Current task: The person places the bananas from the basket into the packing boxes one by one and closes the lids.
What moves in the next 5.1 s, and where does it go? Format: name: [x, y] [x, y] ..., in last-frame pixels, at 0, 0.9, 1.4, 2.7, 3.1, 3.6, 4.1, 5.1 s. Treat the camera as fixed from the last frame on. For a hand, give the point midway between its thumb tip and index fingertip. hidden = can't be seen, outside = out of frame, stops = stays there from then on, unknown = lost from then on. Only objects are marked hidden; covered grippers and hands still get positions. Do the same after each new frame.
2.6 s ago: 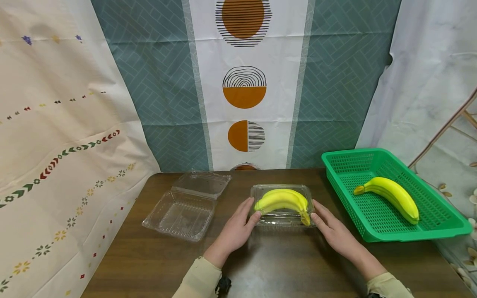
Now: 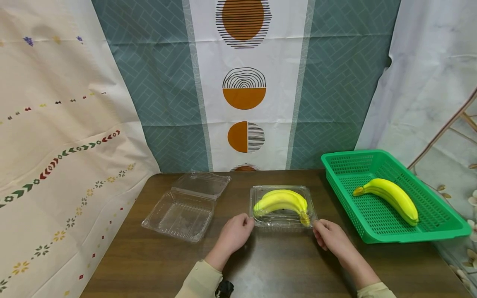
left hand: [247, 226] [248, 226] [248, 222] [256, 212] [259, 217] [260, 219] [261, 219] [267, 213]
right hand: [312, 230] [313, 230] [311, 223] [303, 220] [298, 225] [295, 228] [294, 227] [298, 218]

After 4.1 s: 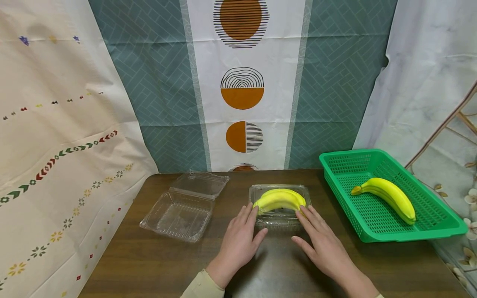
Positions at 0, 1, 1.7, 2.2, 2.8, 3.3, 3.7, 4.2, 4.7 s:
clear plastic box packed with bananas: [279, 205] [283, 199] [285, 194] [288, 191] [289, 186] [290, 183] [292, 181] [292, 178] [293, 177]
left hand: [260, 218] [265, 213] [269, 206] unknown
right hand: [292, 226] [296, 218] [299, 210] [299, 205] [301, 200] [302, 195] [302, 192] [303, 189] unknown

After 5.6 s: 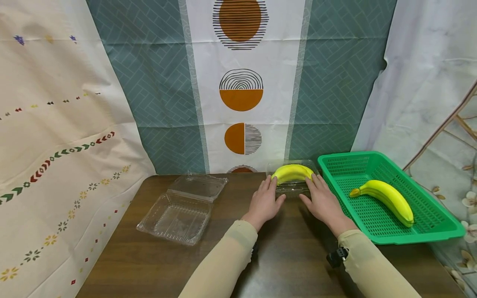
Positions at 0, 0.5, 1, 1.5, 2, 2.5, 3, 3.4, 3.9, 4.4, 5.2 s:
right hand: [302, 187] [299, 188] [289, 193] [279, 201] [268, 208] unknown

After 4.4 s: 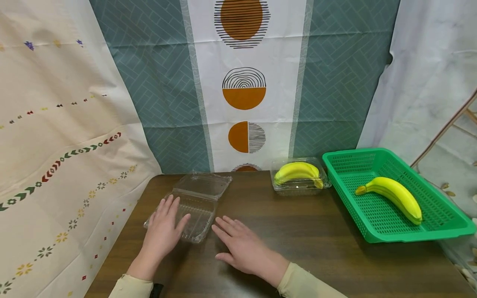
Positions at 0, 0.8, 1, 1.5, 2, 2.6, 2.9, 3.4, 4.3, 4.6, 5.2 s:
empty clear plastic clamshell box: [189, 205] [189, 205] [189, 205] [189, 206] [189, 206] [190, 206] [192, 206] [198, 205] [207, 205] [211, 205] [217, 206]
left hand: [180, 208] [165, 211] [164, 212] [164, 214] [164, 215] [167, 215] [169, 214] [174, 214] [186, 215] [189, 216] [197, 219]
right hand: [212, 242] [200, 251] [200, 252] [197, 253] [196, 253] [200, 251] unknown

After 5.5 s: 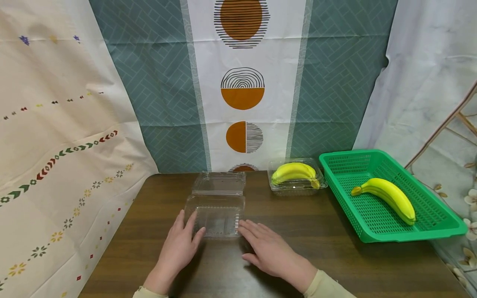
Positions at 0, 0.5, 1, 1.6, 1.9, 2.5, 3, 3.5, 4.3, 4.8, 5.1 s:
empty clear plastic clamshell box: [217, 205] [220, 205] [224, 206] [229, 206] [231, 207] [235, 208] stops
left hand: [197, 221] [202, 224] [208, 226] [215, 227] [217, 228] [221, 229] [221, 230] [221, 230] [220, 228] [226, 225] [234, 224]
right hand: [238, 242] [244, 241] [250, 239] [257, 238] [260, 238] [265, 238] [266, 238] [266, 238] [267, 232] [280, 227] [290, 223]

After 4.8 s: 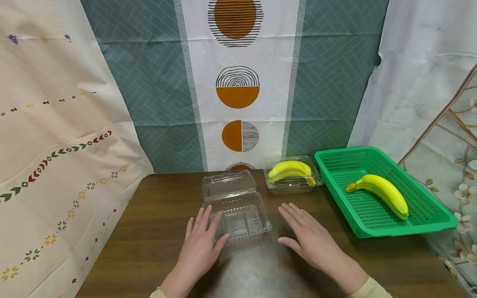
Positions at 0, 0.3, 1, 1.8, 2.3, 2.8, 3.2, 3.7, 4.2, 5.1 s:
left hand: [223, 224] [230, 222] [254, 218] [278, 211] unknown
right hand: [277, 225] [286, 221] [312, 213] [338, 203] [359, 194] [375, 189] [383, 185] [387, 185] [387, 187] [388, 191]

